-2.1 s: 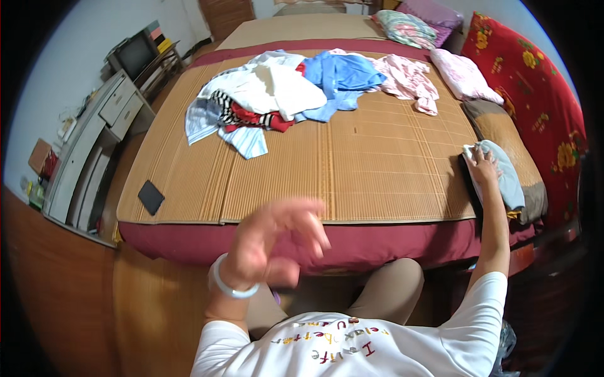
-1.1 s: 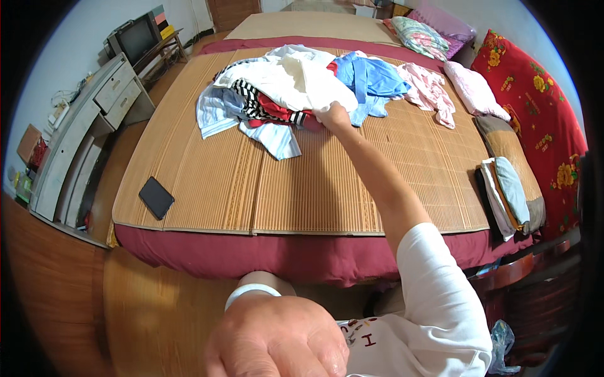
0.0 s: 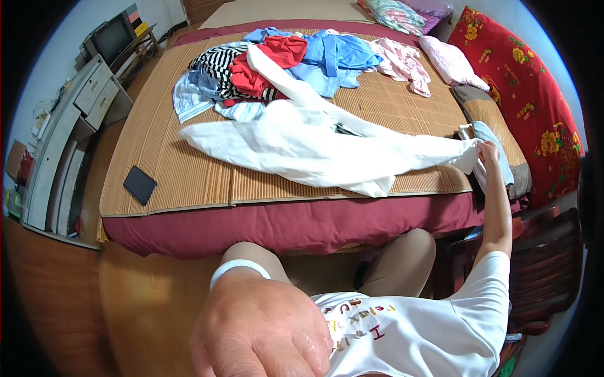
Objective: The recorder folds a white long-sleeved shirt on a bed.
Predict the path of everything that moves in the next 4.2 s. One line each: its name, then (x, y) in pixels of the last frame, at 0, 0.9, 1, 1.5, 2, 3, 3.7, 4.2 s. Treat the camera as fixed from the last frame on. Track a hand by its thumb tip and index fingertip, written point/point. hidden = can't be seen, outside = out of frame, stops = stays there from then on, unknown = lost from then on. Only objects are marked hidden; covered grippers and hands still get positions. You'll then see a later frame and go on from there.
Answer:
white long-sleeved shirt with black lettering: (316, 151) (348, 130) (354, 132) (349, 139) (326, 136) (330, 138) (344, 134) (331, 204)
left hand: outside (342, 184)/(337, 147) (339, 156)/(333, 130) (257, 125)/(260, 116) (203, 117)/(203, 110) (193, 119)/(198, 112) (217, 114)/(214, 114) (190, 131)/(196, 123)
right hand: (477, 140)/(477, 141) (394, 61)/(393, 70) (420, 62)/(414, 71) (471, 111)/(465, 109) (453, 112)/(447, 109) (383, 72)/(375, 76) (414, 59)/(404, 62) (312, 265)/(312, 260)

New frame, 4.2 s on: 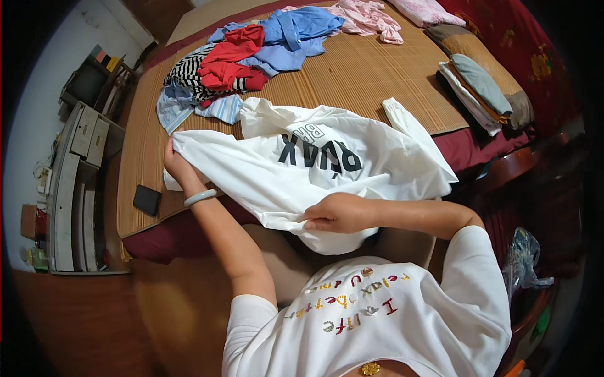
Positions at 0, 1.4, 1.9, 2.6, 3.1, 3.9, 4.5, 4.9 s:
white long-sleeved shirt with black lettering: (321, 170) (334, 151) (378, 151) (372, 159) (324, 161) (303, 178) (333, 202) (306, 212)
left hand: (176, 140)/(179, 131) (377, 208)/(377, 164) (347, 185)/(369, 162) (269, 213)/(267, 208) (150, 225)/(145, 220) (186, 256)/(191, 253) (304, 214)/(299, 193) (181, 213)/(187, 201)
right hand: (306, 231)/(309, 227) (312, 91)/(309, 94) (450, 137)/(447, 139) (436, 139)/(432, 134) (474, 92)/(475, 86) (418, 107)/(412, 95) (436, 166)/(435, 157) (444, 176)/(444, 166)

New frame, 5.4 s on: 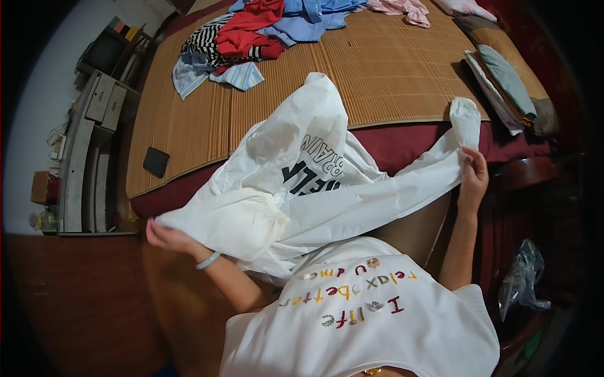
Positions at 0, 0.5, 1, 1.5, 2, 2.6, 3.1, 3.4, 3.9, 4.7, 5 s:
white long-sleeved shirt with black lettering: (297, 193) (311, 176) (324, 134) (341, 102) (334, 94) (338, 115) (337, 112) (341, 107) (346, 117) (354, 124) (346, 107)
left hand: (154, 216)/(153, 213) (304, 125)/(291, 111) (240, 85)/(241, 87) (271, 32)/(252, 28) (259, 25)/(252, 23) (263, 53)/(260, 59) (259, 45)/(255, 46) (290, 84)/(293, 78) (334, 121)/(307, 111) (321, 122)/(333, 109) (244, 53)/(251, 59)
right hand: (464, 158)/(463, 148) (353, 154)/(359, 151) (433, 59)/(438, 62) (430, 8)/(436, 11) outside (414, 44)/(418, 39) (384, 48)/(381, 45) (378, 38)/(376, 34) (366, 43)/(376, 37) (395, 66)/(400, 69) (403, 26)/(402, 28)

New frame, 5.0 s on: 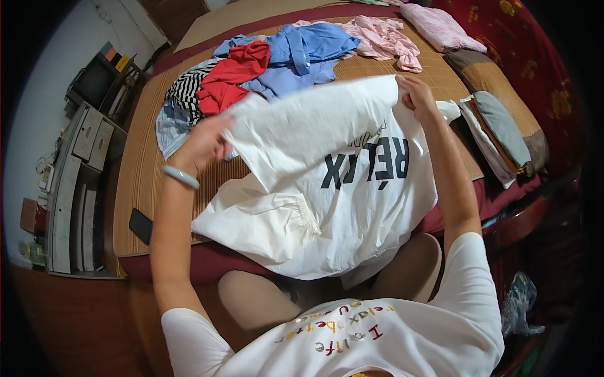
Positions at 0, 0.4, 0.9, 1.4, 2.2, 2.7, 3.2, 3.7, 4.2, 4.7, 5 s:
white long-sleeved shirt with black lettering: (335, 179) (314, 167) (315, 180) (318, 167) (321, 166) (311, 149) (299, 207) (312, 203) (322, 165) (322, 161) (317, 156)
left hand: (226, 118)/(234, 125) (225, 72)/(225, 73) (194, 108)/(199, 111) (181, 99)/(187, 101) (198, 104)/(202, 101) (194, 94)/(200, 97) (187, 152)/(198, 148) (189, 133)/(195, 137) (248, 85)/(224, 81) (284, 212)/(277, 170) (254, 192)/(258, 172)
right hand: (397, 77)/(395, 79) (353, 65)/(358, 65) (347, 126)/(351, 113) (385, 77)/(373, 63) (381, 80)/(381, 84) (372, 65)/(369, 63) (357, 228)/(343, 223) (371, 153)/(365, 139) (390, 90)/(396, 93) (353, 99)/(352, 88) (364, 58)/(371, 62)

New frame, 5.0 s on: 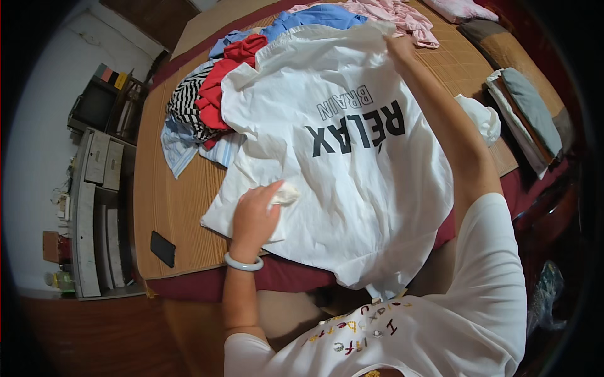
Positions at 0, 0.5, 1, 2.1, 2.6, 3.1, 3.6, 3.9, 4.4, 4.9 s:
white long-sleeved shirt with black lettering: (340, 156) (351, 164) (356, 167) (355, 177) (349, 173) (351, 167) (352, 162) (348, 172) (347, 168) (351, 160)
left hand: (274, 206)/(276, 183) (174, 243)/(170, 233) (158, 254)/(153, 248) unknown
right hand: (376, 38)/(384, 41) (428, 138)/(430, 117) (436, 133)/(441, 112) (414, 101)/(424, 95) (376, 149)/(375, 121) (438, 118)/(447, 102) (440, 118)/(447, 103) stops

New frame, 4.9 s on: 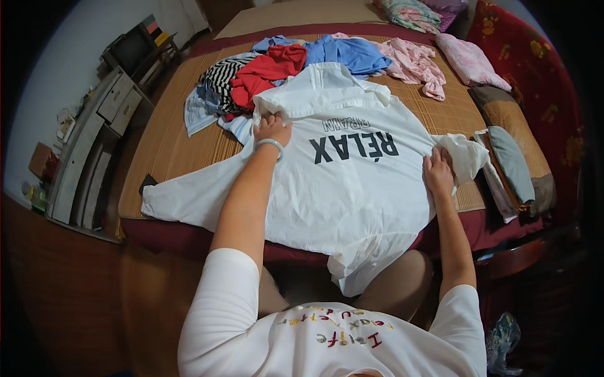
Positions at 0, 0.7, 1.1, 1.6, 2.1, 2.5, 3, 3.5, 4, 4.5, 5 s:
white long-sleeved shirt with black lettering: (340, 170) (335, 162) (332, 165) (345, 169) (330, 175) (337, 174) (331, 178) (340, 176) (338, 177) (341, 181) (335, 183)
left hand: (290, 123)/(277, 114) (272, 95)/(256, 78) (322, 170)/(310, 143) (310, 191)/(300, 160) unknown
right hand: (427, 157)/(436, 149) (428, 160)/(437, 150) (426, 159)/(436, 149) (377, 157)/(383, 140) (378, 115)/(385, 105) (345, 150)/(346, 132) (397, 127)/(406, 117) (331, 190)/(328, 164) (390, 148)/(401, 132) (384, 190)/(387, 167) (430, 169)/(439, 155)

